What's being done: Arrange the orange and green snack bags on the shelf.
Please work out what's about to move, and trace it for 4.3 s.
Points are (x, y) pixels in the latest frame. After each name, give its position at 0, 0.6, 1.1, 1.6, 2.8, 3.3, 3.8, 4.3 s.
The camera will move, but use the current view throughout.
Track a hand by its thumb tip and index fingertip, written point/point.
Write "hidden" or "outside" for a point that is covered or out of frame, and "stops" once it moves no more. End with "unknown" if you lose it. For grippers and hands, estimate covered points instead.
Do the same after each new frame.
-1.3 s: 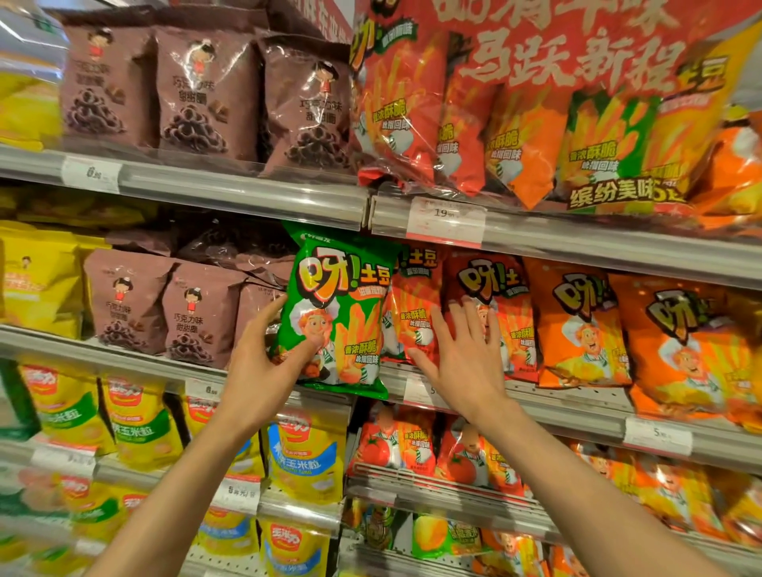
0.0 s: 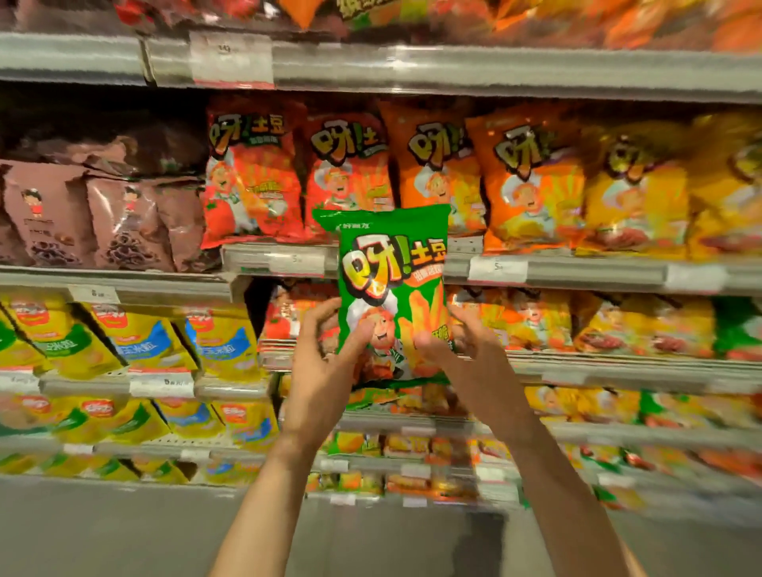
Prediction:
green potato stick snack bag: (391, 297) outside outside outside outside outside outside outside
left hand: (374, 324)/(348, 300) outside outside outside outside outside outside outside
right hand: (418, 334)/(431, 302) outside outside outside outside outside outside outside

